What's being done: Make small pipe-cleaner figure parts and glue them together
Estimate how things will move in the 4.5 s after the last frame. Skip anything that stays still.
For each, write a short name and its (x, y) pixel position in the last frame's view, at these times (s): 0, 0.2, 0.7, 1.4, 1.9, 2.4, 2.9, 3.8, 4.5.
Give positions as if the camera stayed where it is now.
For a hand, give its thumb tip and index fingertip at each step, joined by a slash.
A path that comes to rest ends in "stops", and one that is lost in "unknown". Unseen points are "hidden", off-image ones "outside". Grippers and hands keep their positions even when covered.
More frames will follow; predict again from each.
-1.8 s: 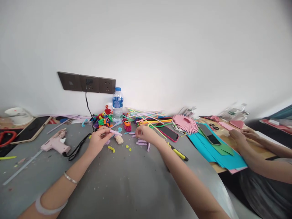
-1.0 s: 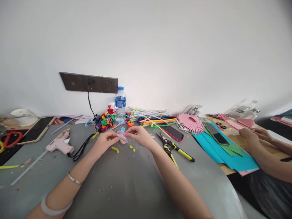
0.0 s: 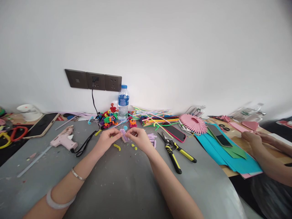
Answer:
left hand: (123, 133)/(122, 137) (122, 133)/(121, 137) (123, 134)/(122, 137) (123, 134)/(122, 138) (124, 136)/(123, 138) (124, 136)/(123, 139) (126, 138)/(124, 141) (126, 139)/(126, 130) (125, 138)/(124, 128)

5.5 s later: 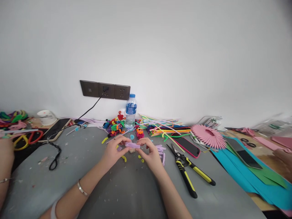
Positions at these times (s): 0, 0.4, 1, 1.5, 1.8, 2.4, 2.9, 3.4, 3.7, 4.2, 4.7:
left hand: (129, 146)/(130, 142) (129, 146)/(129, 144) (128, 146)/(128, 146) (131, 149)/(130, 147) (131, 148)/(130, 146) (133, 151)/(132, 147) (133, 151)/(130, 151) (133, 151)/(131, 152) (133, 151)/(132, 149) (133, 151)/(131, 150) (132, 148)/(131, 146)

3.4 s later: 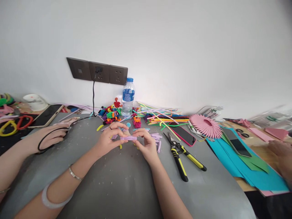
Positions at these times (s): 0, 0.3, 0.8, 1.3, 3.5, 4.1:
pink hot glue gun: hidden (58, 132) (58, 132) (58, 132) (126, 115) (135, 138)
lilac pipe-cleaner figure part: (128, 138) (128, 138) (128, 138) (131, 136) hidden (114, 124)
right hand: (133, 140)/(133, 137) (132, 140)/(133, 138) (133, 139)/(132, 138) (135, 138)/(135, 135) (113, 127)/(114, 122) (134, 143)/(121, 144)

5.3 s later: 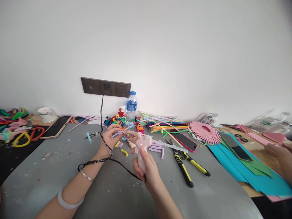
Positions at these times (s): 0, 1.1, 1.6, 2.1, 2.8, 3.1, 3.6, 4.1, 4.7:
pink hot glue gun: (142, 142) (147, 143) (151, 142) (80, 118) (79, 136) stops
lilac pipe-cleaner figure part: (121, 133) (123, 132) (123, 131) (124, 132) (125, 134) (127, 134) (127, 135) (126, 136) (127, 138)
short lilac pipe-cleaner piece: hidden hidden hidden hidden hidden (154, 145) (151, 140) (131, 134) (129, 137)
right hand: (142, 146)/(132, 153) (146, 145)/(138, 154) (149, 144)/(136, 145) (71, 127)/(77, 132) (87, 151)/(86, 144) (154, 145)/(151, 146) (153, 141)/(153, 144) (131, 134)/(132, 135) (130, 137)/(131, 139)

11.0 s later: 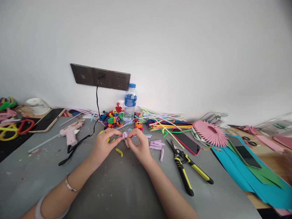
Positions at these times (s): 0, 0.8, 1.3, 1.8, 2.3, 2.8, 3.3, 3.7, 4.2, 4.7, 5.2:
left hand: (121, 136)/(122, 137) (123, 137)/(122, 136) (123, 138)/(123, 136) (124, 138)/(123, 136) (124, 138)/(124, 135) (125, 138)/(121, 138) (126, 139)/(122, 139) (124, 136)/(124, 135) (123, 135)/(121, 133) (122, 133)/(122, 131) (111, 124)/(111, 127)
right hand: (129, 137)/(128, 139) (129, 136)/(128, 139) (129, 136)/(128, 138) (129, 136)/(126, 138) (129, 137)/(125, 133) (128, 137)/(123, 133) (128, 137)/(123, 133) (130, 136)/(124, 132) (124, 139)/(123, 131) (127, 138)/(123, 131) (129, 139)/(127, 128)

